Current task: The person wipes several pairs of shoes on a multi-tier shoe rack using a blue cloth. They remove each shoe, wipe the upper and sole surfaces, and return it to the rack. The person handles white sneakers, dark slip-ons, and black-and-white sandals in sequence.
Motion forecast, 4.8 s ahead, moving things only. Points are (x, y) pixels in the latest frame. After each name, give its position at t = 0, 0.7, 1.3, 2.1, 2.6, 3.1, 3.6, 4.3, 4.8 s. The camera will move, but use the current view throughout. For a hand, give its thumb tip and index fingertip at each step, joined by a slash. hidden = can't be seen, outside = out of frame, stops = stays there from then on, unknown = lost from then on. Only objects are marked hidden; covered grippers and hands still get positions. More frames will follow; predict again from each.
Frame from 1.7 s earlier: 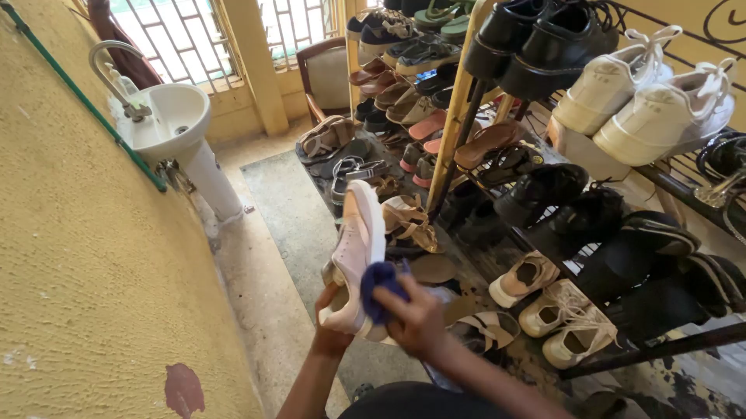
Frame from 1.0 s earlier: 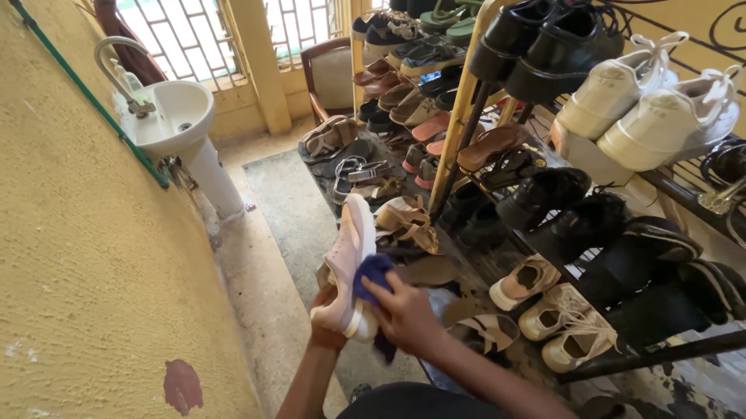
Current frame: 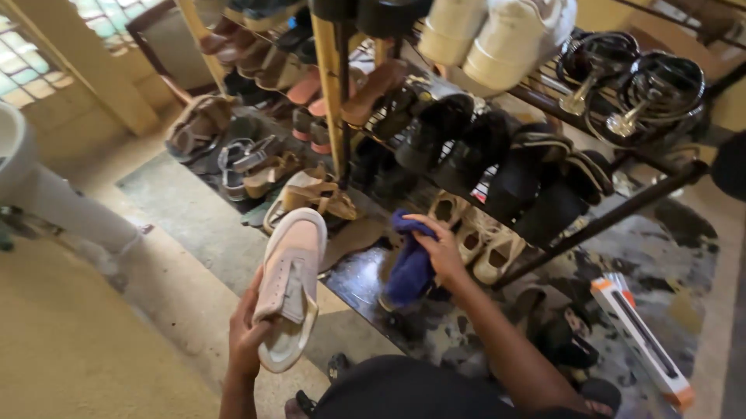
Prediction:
pale pink sneaker with white sole: (290, 287) (353, 271) (393, 239) (406, 197) (410, 202) (411, 210) (410, 204) (406, 196) (406, 196)
pale pink sneaker with white sole: (444, 212) (444, 212) (444, 212) (434, 209) (430, 207) (429, 213) stops
blue cloth: (410, 258) (428, 296) (426, 288) stops
left hand: (269, 327)/(264, 269) (346, 284)/(331, 259) (388, 247)/(375, 225) (399, 192)/(395, 195) (407, 186)/(403, 191) (415, 199)/(400, 201) (396, 217)/(396, 201) (389, 252)/(389, 223) (421, 271)/(425, 251)
right hand: (413, 235)/(406, 222) (426, 307)/(429, 284) (405, 260)/(396, 256) (428, 221)/(436, 216) (427, 220)/(435, 212) (421, 221)/(429, 217) (422, 223)/(428, 221) (390, 235)/(368, 227) (414, 263)/(404, 268)

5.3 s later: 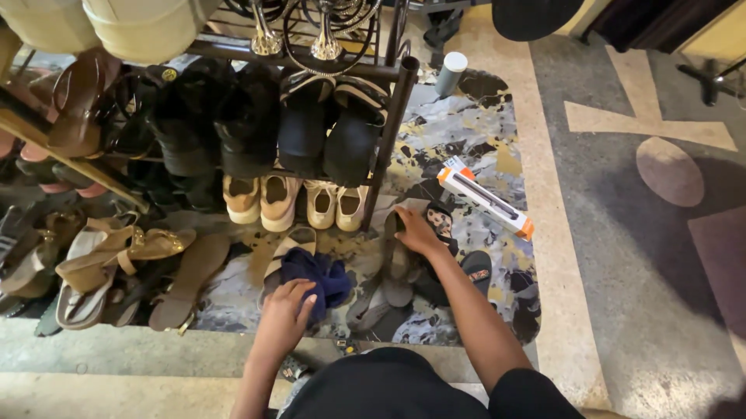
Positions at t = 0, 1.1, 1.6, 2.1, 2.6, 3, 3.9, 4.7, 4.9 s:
blue cloth: (319, 279) (319, 279) (319, 279) (319, 279) (319, 279) (319, 279) (268, 330) outside outside
dark grey slip-on shoe: (401, 248) (364, 263) (262, 314) (231, 336) (184, 358) (169, 389) outside (82, 416) (96, 398)
left hand: (312, 298)/(311, 285) (333, 334)/(325, 287) (248, 339)/(273, 328) (208, 360)/(234, 347) (201, 367)/(157, 370) (159, 391)/(141, 378) (129, 409)/(138, 373) (77, 411)/(99, 402) (93, 398)/(97, 396)
right hand: (395, 234)/(396, 205) (399, 222)/(395, 211) (329, 297)/(325, 286) (296, 313)/(298, 324) (250, 340)/(250, 329) (241, 355)/(239, 340) (274, 291)/(268, 288) outside outside

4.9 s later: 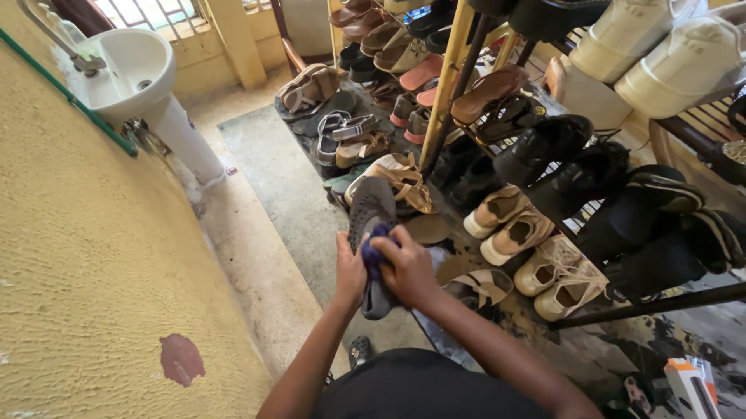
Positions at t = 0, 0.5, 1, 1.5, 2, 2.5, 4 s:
blue cloth: (378, 247) (392, 306) (405, 206) (433, 204) (440, 209) (453, 202) (425, 246)
dark grey slip-on shoe: (373, 239) (343, 233) (393, 274) (402, 273) (407, 268) (417, 269) (398, 272)
left hand: (364, 236)/(358, 237) (338, 224)/(328, 226) (394, 262)/(381, 236) (394, 266)/(391, 242) (393, 263)/(393, 241) (395, 261)/(398, 238) (387, 238)/(408, 238)
right hand: (380, 265)/(371, 253) (397, 316)/(387, 299) (405, 223)/(394, 203) (427, 218)/(422, 201) (434, 223)/(429, 207) (433, 217)/(435, 202) (418, 213)/(412, 205)

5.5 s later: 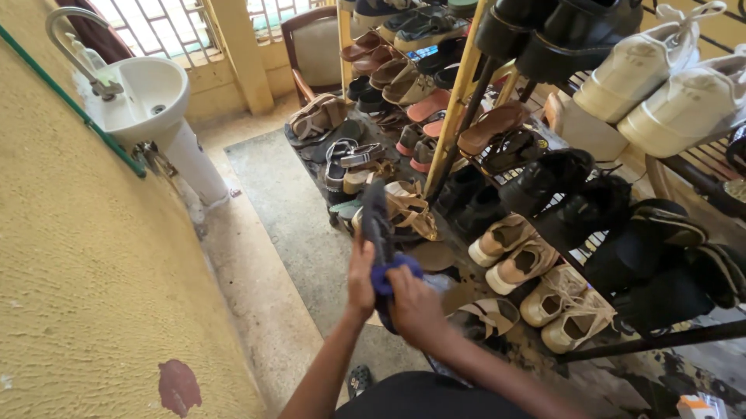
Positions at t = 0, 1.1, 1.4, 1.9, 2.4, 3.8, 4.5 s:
blue cloth: (394, 274) (381, 236) (403, 269) (407, 269) (420, 258) (412, 236) (408, 265)
dark grey slip-on shoe: (379, 250) (397, 306) (396, 304) (398, 301) (393, 301) (387, 304) (386, 267)
left hand: (366, 245)/(362, 221) (383, 278)/(394, 266) (380, 291)/(385, 277) (378, 290)/(384, 278) (373, 278)/(381, 267) (379, 276)/(378, 259) (368, 256)/(363, 238)
right hand: (392, 296)/(390, 276) (389, 249)/(378, 231) (375, 286)/(377, 280) (381, 282)/(383, 277) (390, 277)/(395, 274) (396, 253)/(398, 233) (397, 277)/(411, 271)

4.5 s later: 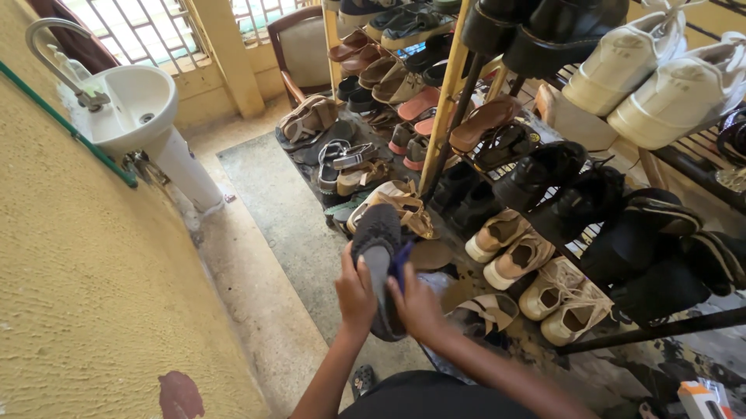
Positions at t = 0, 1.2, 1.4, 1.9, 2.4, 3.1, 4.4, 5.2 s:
blue cloth: (402, 265) (422, 257) (420, 265) (411, 285) (455, 353) (476, 366) stops
dark grey slip-on shoe: (380, 269) (390, 295) (380, 298) (392, 308) (438, 284) (501, 291) (499, 231) (505, 230)
left hand: (361, 259)/(355, 240) (403, 298)/(373, 276) (395, 291)/(372, 265) (394, 285)/(389, 274) (418, 280)/(416, 270) (488, 289)/(475, 289) (452, 277)/(450, 285) (452, 297)/(446, 305)
right hand: (392, 278)/(406, 271) (409, 279)/(421, 260) (412, 285)/(416, 269) (415, 310)/(418, 279) (468, 366)/(474, 349) (489, 331)/(492, 325) (509, 227)/(505, 235) (494, 393)/(500, 360)

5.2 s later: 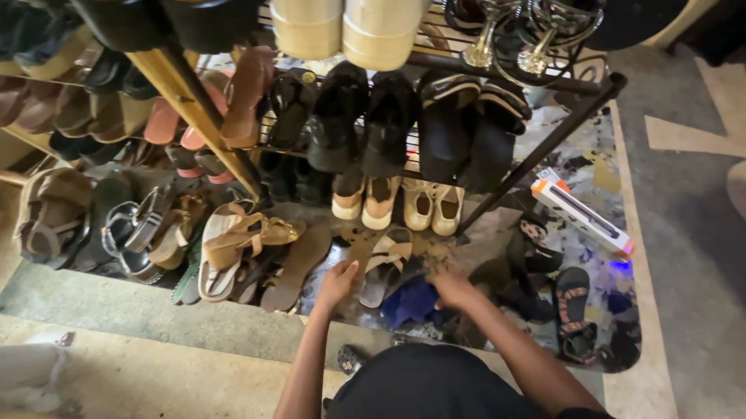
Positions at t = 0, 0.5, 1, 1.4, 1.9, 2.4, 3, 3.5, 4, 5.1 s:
blue cloth: (413, 304) (435, 264) (568, 240) (584, 229) (510, 231) (390, 299) (297, 266) (264, 297) (278, 256) (268, 301)
dark grey slip-on shoe: (487, 285) (487, 285) (487, 285) (475, 286) (433, 274) (391, 295) (342, 378) outside outside outside
left hand: (356, 263)/(357, 270) (429, 274)/(419, 250) (456, 288)/(447, 274) (452, 307)/(440, 286) (416, 299)/(403, 280) (384, 334)/(371, 309) (355, 375)/(334, 340) (336, 402)/(307, 364) (325, 396)/(306, 366) (323, 404)/(299, 369)
right hand: (439, 307)/(425, 278) (448, 255)/(434, 252) (600, 234)/(591, 221) (635, 241)/(634, 216) (517, 227)/(526, 208) (385, 320)/(366, 317) (310, 290)/(303, 280) (272, 305)/(266, 295) (290, 258)/(277, 252) (277, 298)/(263, 287)

